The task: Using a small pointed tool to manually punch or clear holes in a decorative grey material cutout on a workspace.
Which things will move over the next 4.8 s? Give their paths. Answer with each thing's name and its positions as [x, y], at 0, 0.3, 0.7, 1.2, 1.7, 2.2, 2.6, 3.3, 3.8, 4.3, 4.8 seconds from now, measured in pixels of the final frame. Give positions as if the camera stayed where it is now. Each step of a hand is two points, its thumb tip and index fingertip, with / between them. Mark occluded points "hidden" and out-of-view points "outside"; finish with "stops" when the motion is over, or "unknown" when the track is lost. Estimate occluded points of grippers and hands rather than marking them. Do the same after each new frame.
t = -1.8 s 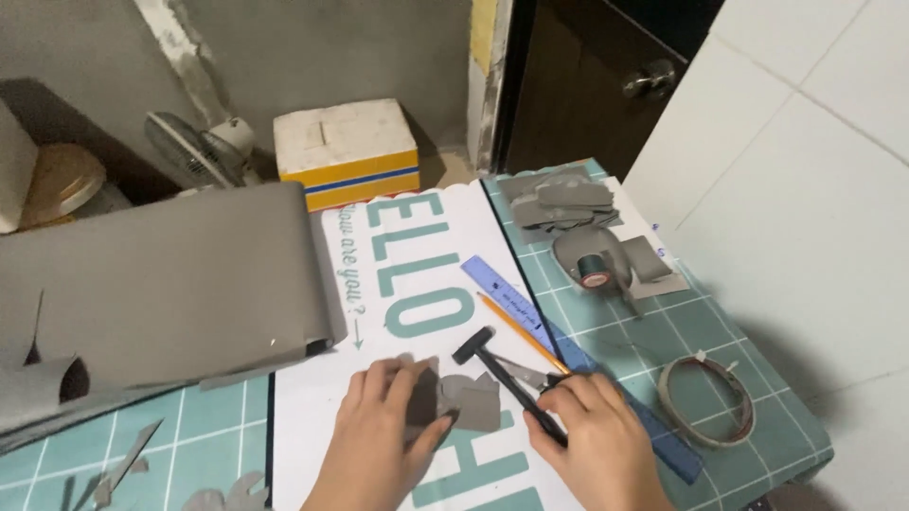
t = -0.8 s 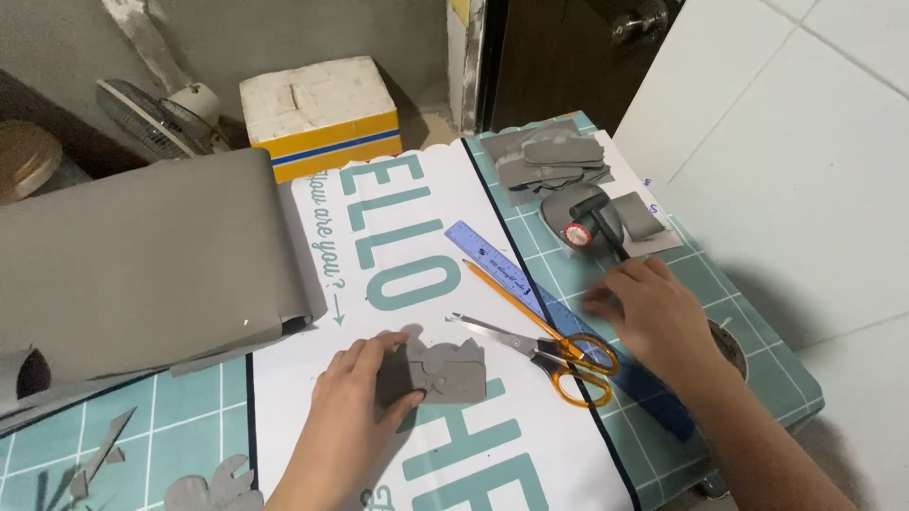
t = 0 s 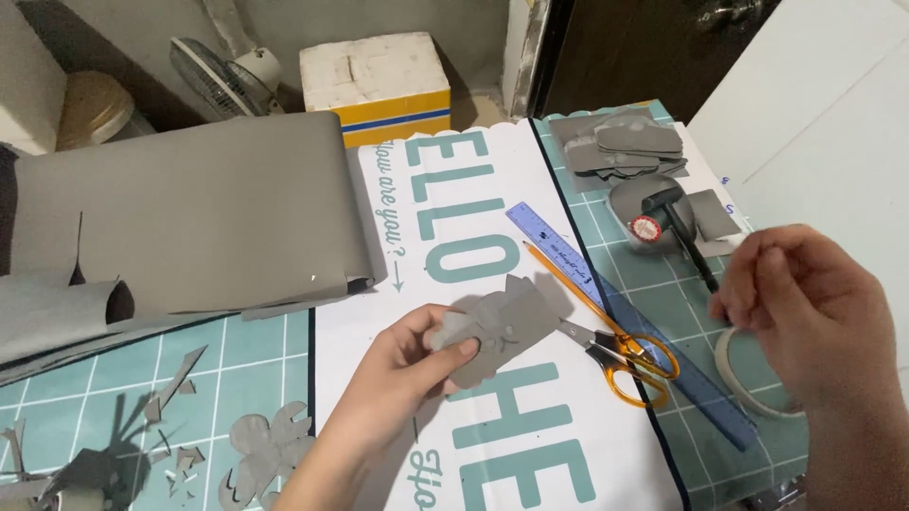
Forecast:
grey leather cutout: [494, 329] [497, 328] [502, 369] [482, 378] [472, 337] [487, 335] [501, 436] [501, 401] [496, 405] [492, 374] [496, 389]
needle with dark thread: hidden hidden hidden hidden hidden hidden hidden hidden [534, 366] [528, 363] [554, 352]
left hand: [473, 345]/[472, 338] [476, 354]/[469, 333] [486, 358]/[492, 335] [474, 343]/[476, 340] [428, 315]/[430, 303] [447, 350]/[430, 322] [507, 383]/[522, 374] [495, 367]/[505, 354] [492, 367]/[502, 351] [496, 375]/[497, 360] [488, 374]/[489, 363]
right hand: [755, 254]/[734, 247] [598, 322]/[578, 325] [557, 349]/[560, 348] [592, 343]/[569, 313] [571, 361]/[569, 384] [554, 358]/[552, 348] [562, 394]/[579, 377] [586, 382]/[586, 383] [550, 373]/[550, 373] [546, 377]/[544, 370] [562, 362]/[563, 361]

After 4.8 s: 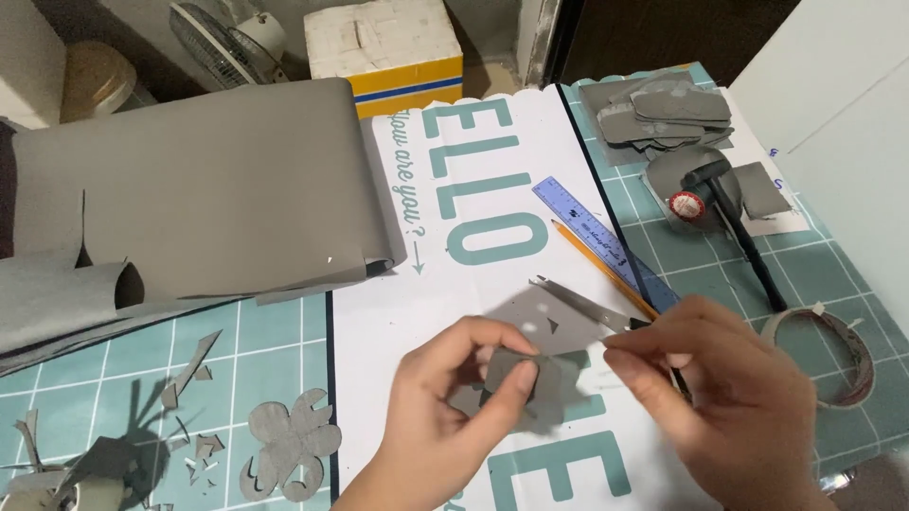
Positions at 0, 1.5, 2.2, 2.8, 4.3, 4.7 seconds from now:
grey leather cutout: [540, 389] [539, 438] [542, 445] [546, 438] [544, 445] [539, 438]
needle with dark thread: [599, 345] [564, 368] [554, 376] [556, 373] [562, 381] [560, 370]
left hand: [527, 370]/[527, 358] [540, 374]/[538, 375] [541, 383]/[533, 392] [545, 382]/[539, 366] [552, 384]/[555, 381] [550, 378]/[553, 367]
right hand: [609, 356]/[610, 356] [581, 375]/[578, 371] [571, 369]/[569, 370] [574, 365]/[572, 370] [581, 369]/[580, 376] [581, 366]/[576, 371]

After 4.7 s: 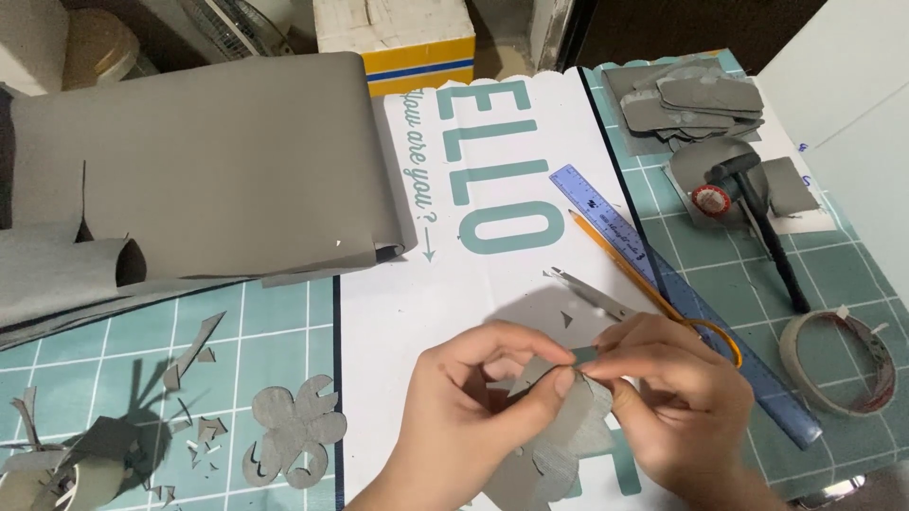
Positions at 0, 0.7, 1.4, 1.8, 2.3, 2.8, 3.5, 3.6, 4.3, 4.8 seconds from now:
grey leather cutout: [557, 440] [563, 430] [555, 394] [550, 405] [556, 400] [577, 362] [539, 402] [534, 407] [488, 429] [493, 429]
needle with dark thread: [577, 368] [595, 372] [612, 377] [586, 364] [583, 360] [587, 363] [570, 368] [567, 369] [545, 375] [548, 370]
left hand: [570, 377]/[574, 366] [572, 387]/[584, 362] [553, 365]/[554, 336] [553, 366]/[552, 341] [551, 367]/[559, 355] [555, 389]/[574, 372] [534, 346]/[537, 331] [532, 342]/[540, 334] [520, 342]/[544, 357] [526, 350]/[551, 353]
right hand: [598, 364]/[594, 369] [607, 381]/[591, 374] [640, 389]/[645, 391] [607, 390]/[607, 388] [604, 385]/[604, 388] [605, 385]/[602, 388] [628, 349]/[631, 355] [614, 356]/[618, 363] [563, 380]/[553, 384] [568, 382]/[567, 379]

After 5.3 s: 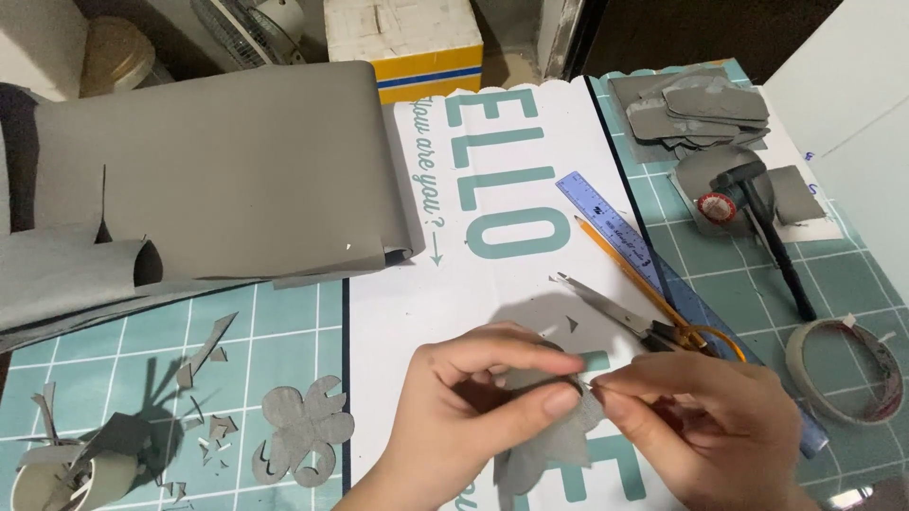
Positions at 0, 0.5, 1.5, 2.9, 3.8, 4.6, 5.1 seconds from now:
grey leather cutout: [554, 433] [556, 444] [548, 391] [537, 387] [545, 427] [551, 412] [550, 413]
needle with dark thread: [587, 382] [593, 389] [562, 363] hidden [568, 367] [581, 358] [620, 328]
left hand: [574, 394]/[578, 363] [589, 416]/[598, 371] [556, 376]/[569, 350] [561, 366]/[567, 339] [569, 377]/[570, 367] [571, 375]/[570, 367] [569, 369]/[567, 353]
right hand: [605, 393]/[609, 383] [611, 391]/[607, 382] [570, 367]/[562, 362] [594, 356]/[580, 339] [587, 364]/[586, 370] [610, 353]/[606, 359] [676, 346]/[675, 345]

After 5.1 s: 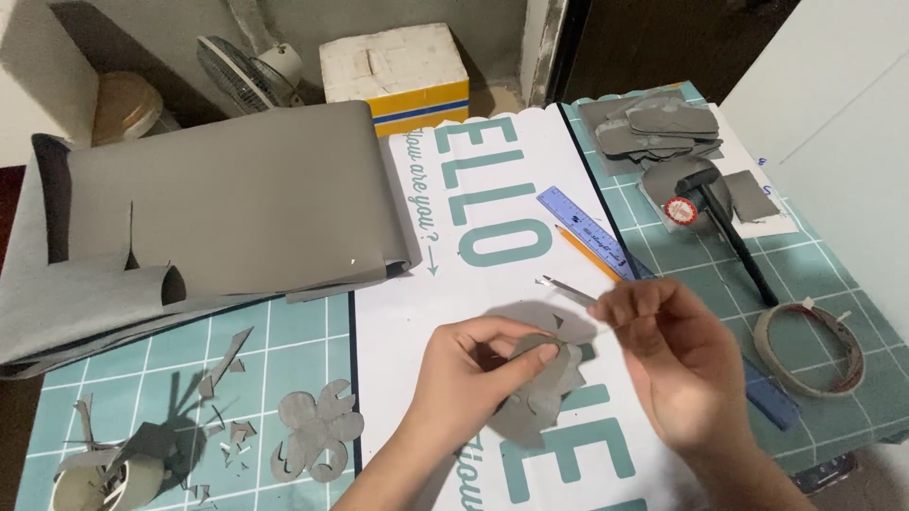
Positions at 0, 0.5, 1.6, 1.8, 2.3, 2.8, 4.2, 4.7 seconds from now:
grey leather cutout: [537, 389] [527, 334] [534, 351] [540, 350] [531, 341] [520, 344] [541, 380] [543, 373]
needle with dark thread: [591, 308] [684, 357] [710, 360] [588, 366] [597, 372] [677, 341] [574, 346] [570, 347]
left hand: [550, 349]/[549, 336] [521, 330]/[518, 321] [531, 335]/[535, 317] [549, 355]/[543, 337] [513, 351]/[518, 344] [520, 327]/[516, 306] [534, 341]/[537, 328] [538, 348]/[535, 333]
right hand: [638, 319]/[638, 319] [769, 322]/[748, 321] [807, 331]/[792, 331] [625, 370]/[622, 328] [619, 384]/[639, 402] [731, 335]/[693, 270] [598, 369]/[595, 361] [591, 364]/[588, 369]

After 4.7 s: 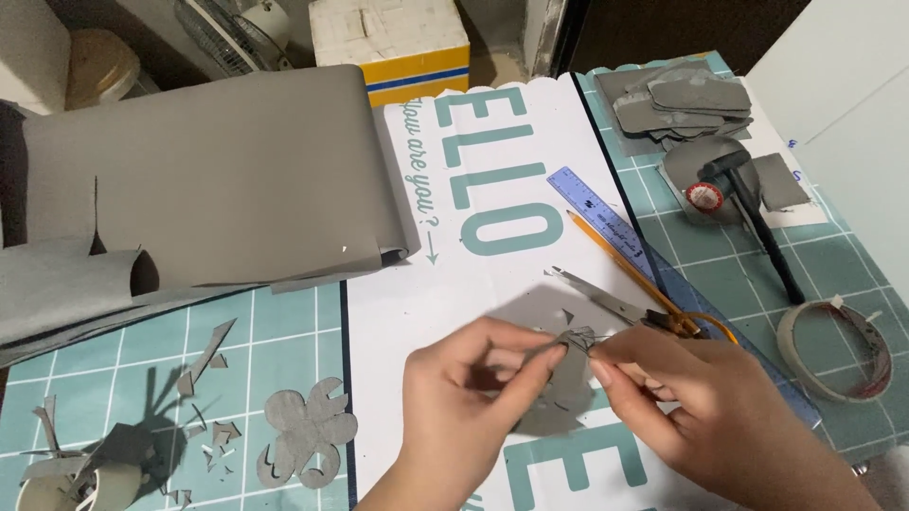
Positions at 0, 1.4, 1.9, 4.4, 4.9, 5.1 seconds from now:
grey leather cutout: [560, 386] [581, 381] [570, 372] [553, 382] [559, 390] [574, 396]
needle with dark thread: [587, 352] [593, 352] [582, 352] [555, 306] [561, 313] [576, 324]
left hand: [555, 358]/[551, 340] [561, 392]/[589, 382] [568, 375]/[578, 371] [546, 341]/[543, 334] [555, 347]/[551, 340] [564, 360]/[562, 351]
right hand: [610, 371]/[607, 377] [606, 361]/[608, 337] [597, 343]/[596, 347] unknown

